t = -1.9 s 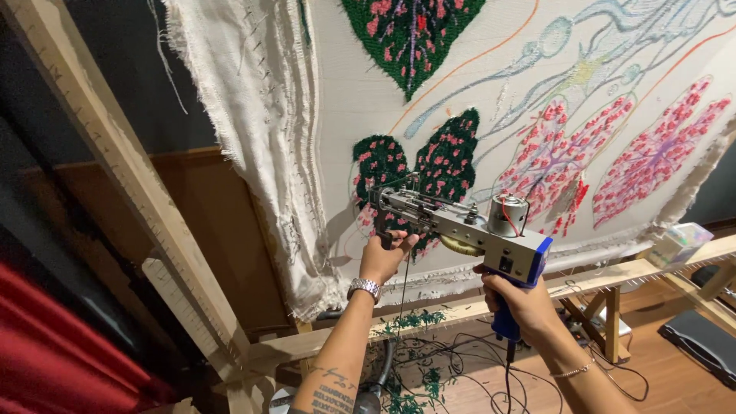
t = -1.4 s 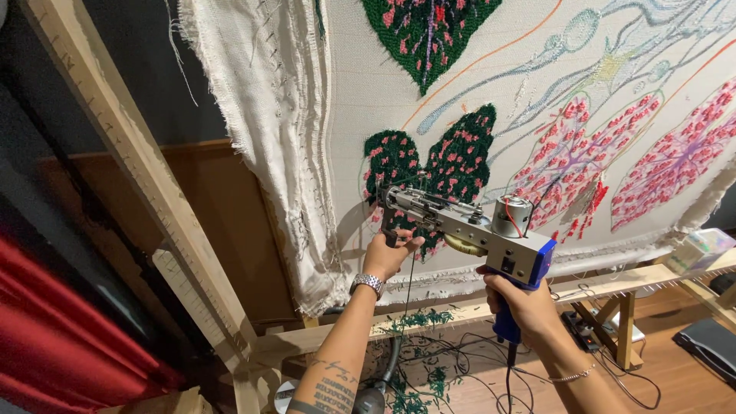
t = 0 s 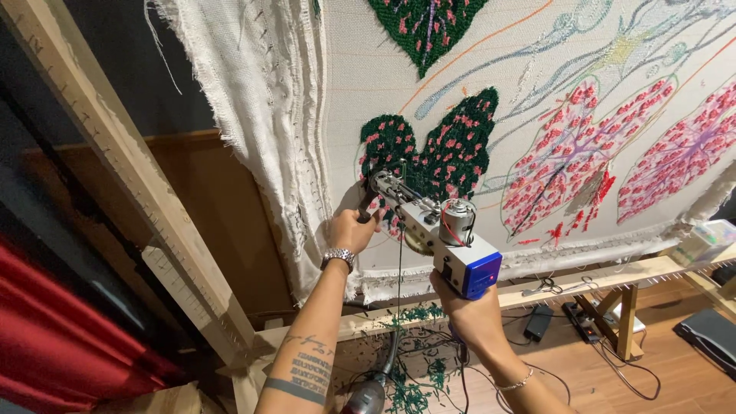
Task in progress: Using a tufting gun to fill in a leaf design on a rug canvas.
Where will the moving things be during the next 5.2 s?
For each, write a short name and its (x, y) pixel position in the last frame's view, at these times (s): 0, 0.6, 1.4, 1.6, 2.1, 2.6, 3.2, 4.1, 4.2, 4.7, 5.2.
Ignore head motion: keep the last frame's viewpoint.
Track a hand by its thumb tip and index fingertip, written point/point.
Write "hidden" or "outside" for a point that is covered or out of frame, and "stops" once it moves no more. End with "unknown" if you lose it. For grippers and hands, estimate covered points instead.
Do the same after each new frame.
silver and blue tufting gun: (435, 231) (437, 235) (457, 232) (487, 231) (502, 237) (502, 236) (487, 233) (456, 227) (458, 226) (465, 223) (503, 236)
dark green yarn strand: (400, 270) (400, 270) (400, 270) (439, 266) (451, 274) (434, 279) (425, 272) (413, 259) (424, 258) (428, 249) (446, 264)
left hand: (384, 212)/(367, 224) (380, 207)/(371, 226) (390, 212)/(382, 224) (424, 224)/(423, 216) (447, 236)/(449, 231) (443, 240)/(441, 244) (434, 235)/(437, 234) (414, 221)/(416, 224) (413, 221)/(417, 224) (415, 213)/(417, 219) (439, 235)/(446, 228)
right hand: (433, 278)/(437, 276) (434, 279)/(439, 278) (455, 277)/(459, 270) (493, 280)/(498, 281) (518, 288)/(513, 280) (517, 287)/(505, 280) (498, 279)/(490, 276) (458, 270)/(459, 270) (458, 271)/(459, 270) (465, 269)/(463, 267) (514, 283)/(509, 277)

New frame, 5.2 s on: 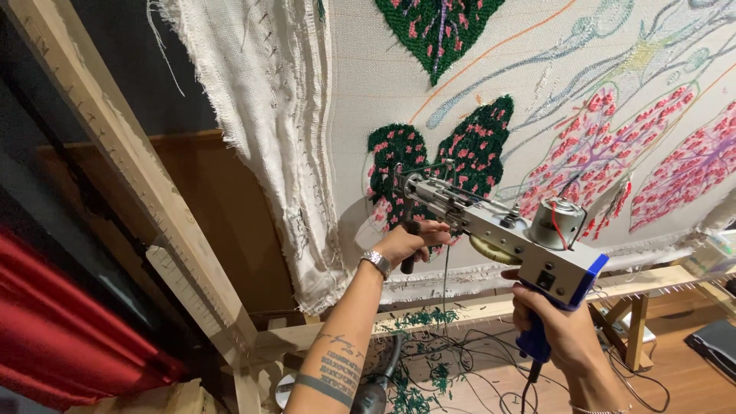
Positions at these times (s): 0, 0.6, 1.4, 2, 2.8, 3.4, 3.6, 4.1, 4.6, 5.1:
silver and blue tufting gun: (508, 239) (530, 245) (497, 239) (490, 234) (451, 224) (461, 227) (467, 227) (515, 239) (529, 236) (529, 237)
dark green yarn strand: (446, 274) (456, 283) (427, 280) (430, 275) (419, 266) (432, 265) (436, 267) (443, 274) (447, 276) (435, 286)
left hand: (442, 237)/(450, 230) (460, 245)/(457, 245) (439, 251)/(434, 253) (439, 235)/(434, 245) (412, 217)/(407, 221) (411, 214)/(412, 212) (418, 214)/(418, 211) (449, 230)/(457, 230) (455, 225)/(462, 229) (452, 253)/(444, 255)
right hand: (517, 289)/(512, 282) (547, 303)/(536, 292) (509, 285)/(508, 285) (496, 277)/(490, 271) (448, 273)/(451, 273) (458, 274)/(458, 272) (466, 274)/(463, 268) (526, 289)/(522, 287) (541, 289)/(525, 283) (544, 290)/(527, 283)

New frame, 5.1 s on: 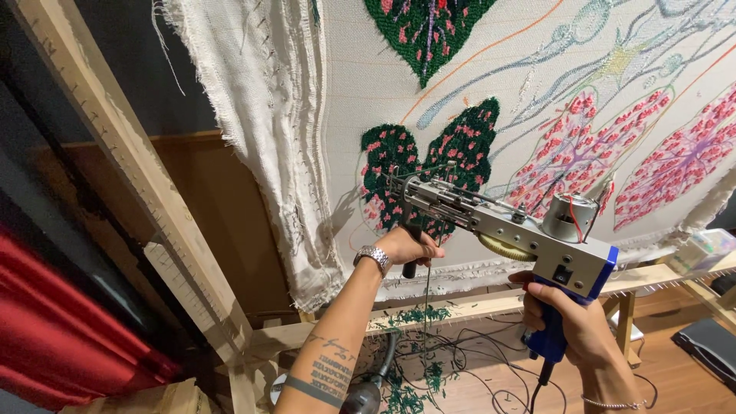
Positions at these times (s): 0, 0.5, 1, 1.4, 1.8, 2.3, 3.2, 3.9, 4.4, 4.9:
silver and blue tufting gun: (517, 237) (505, 234) (489, 231) (490, 234) (486, 235) (457, 233) (448, 238) (495, 239) (492, 234) (477, 228)
dark green yarn strand: (428, 285) (436, 278) (425, 276) (428, 278) (425, 278) (415, 276) (414, 266) (434, 275) (433, 277) (425, 275)
left hand: (444, 254)/(436, 256) (446, 239)/(449, 237) (439, 230)/(439, 241) (442, 234)/(441, 244) (439, 234)/(440, 240) (420, 226)/(418, 233) (404, 225)/(406, 224) (432, 234)/(439, 230) (440, 237)/(441, 244) (431, 231)/(434, 234)
right hand: (532, 287)/(516, 281) (516, 280)/(502, 276) (497, 279)/(487, 273) (497, 282)/(488, 277) (494, 283)/(486, 279) (454, 280)/(451, 274) (445, 286)/(447, 277) (502, 292)/(501, 288) (502, 285)/(499, 279) (483, 276)/(481, 272)

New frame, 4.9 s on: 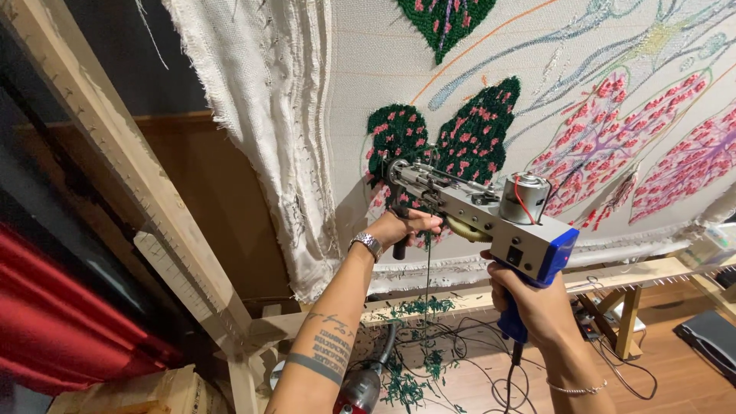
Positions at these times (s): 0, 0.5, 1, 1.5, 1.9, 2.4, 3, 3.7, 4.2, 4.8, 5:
silver and blue tufting gun: (485, 217) (466, 212) (469, 212) (502, 224) (506, 222) (493, 217) (467, 213) (477, 215) (514, 223) (502, 221) (500, 217)
dark green yarn strand: (429, 265) (419, 258) (438, 258) (443, 265) (445, 268) (431, 269) (430, 260) (450, 263) stops
left hand: (437, 219)/(439, 222) (422, 209)/(424, 213) (421, 205)/(421, 201) (441, 219)/(448, 220) (445, 226)/(451, 222) (443, 232)/(441, 235) (425, 213)/(425, 214) (434, 211)/(429, 207) (450, 223)/(455, 226) stops
right hand: (492, 269)/(490, 263) (465, 262)/(468, 267) (465, 262)/(466, 261) (509, 277)/(514, 278) (515, 278)/(511, 271) (501, 271)/(497, 263) (467, 266)/(467, 263) (476, 266)/(474, 262) (520, 280)/(520, 276) (508, 272)/(499, 261) (506, 269)/(496, 257)

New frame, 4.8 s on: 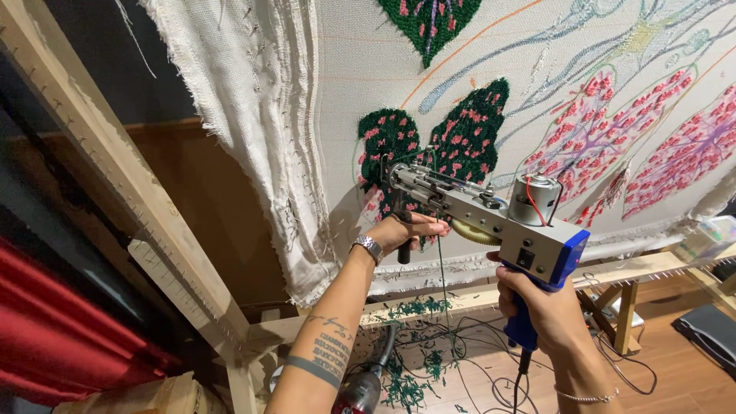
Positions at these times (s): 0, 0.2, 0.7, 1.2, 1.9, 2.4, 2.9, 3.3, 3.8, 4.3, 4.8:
silver and blue tufting gun: (495, 220) (492, 216) (464, 211) (467, 213) (504, 223) (511, 220) (524, 222) (523, 221) (521, 200) (502, 133) (390, 118)
dark green yarn strand: (443, 267) (442, 264) (430, 259) (452, 257) (469, 263) (476, 264) (464, 268) (450, 269) (450, 266) (443, 258) (439, 242)
left hand: (440, 225)/(445, 226) (441, 223)/(445, 224) (424, 208)/(416, 203) (420, 207)/(423, 208) (450, 222)/(449, 221) (452, 226)/(454, 222) (454, 224)/(458, 225) (448, 229)/(459, 225) (446, 226)/(451, 230) (416, 179)/(432, 183) (319, 172)/(337, 176)
right hand: (501, 270)/(492, 259) (499, 267)/(489, 256) (462, 264)/(461, 259) (463, 265)/(464, 264) (516, 280)/(515, 277) (524, 282)/(522, 272) (533, 284)/(524, 267) (541, 276)/(539, 275) (548, 250)/(532, 244) (456, 305)/(437, 292) (567, 284)/(572, 281)

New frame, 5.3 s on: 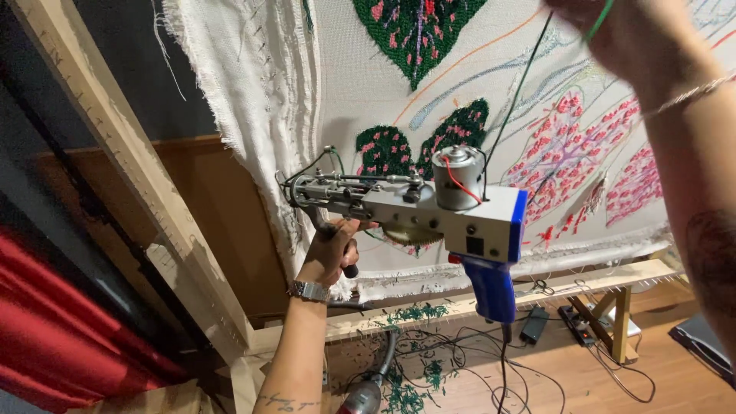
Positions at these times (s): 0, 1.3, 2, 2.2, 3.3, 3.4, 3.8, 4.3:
silver and blue tufting gun: (422, 209) (522, 222) (496, 225) (489, 222) (442, 227) (445, 230) (463, 246) (458, 242)
dark green yarn strand: (519, 87) (434, 275) (417, 273) (412, 272) (397, 271) (401, 271) (412, 280) (414, 279)
left hand: (354, 220)/(363, 230) (446, 229)/(452, 234) (427, 215)/(429, 224) (425, 215)/(424, 223) (403, 212)/(398, 214) (406, 215)/(400, 220) (417, 228)/(410, 227) (416, 227)/(408, 232)
right hand: outside/(556, 11) (543, 265)/(535, 265) (501, 265)/(510, 269) (493, 261)/(501, 265) (435, 271)/(439, 273) (436, 273)/(442, 284) (455, 294)/(458, 295) (452, 291)/(454, 292)

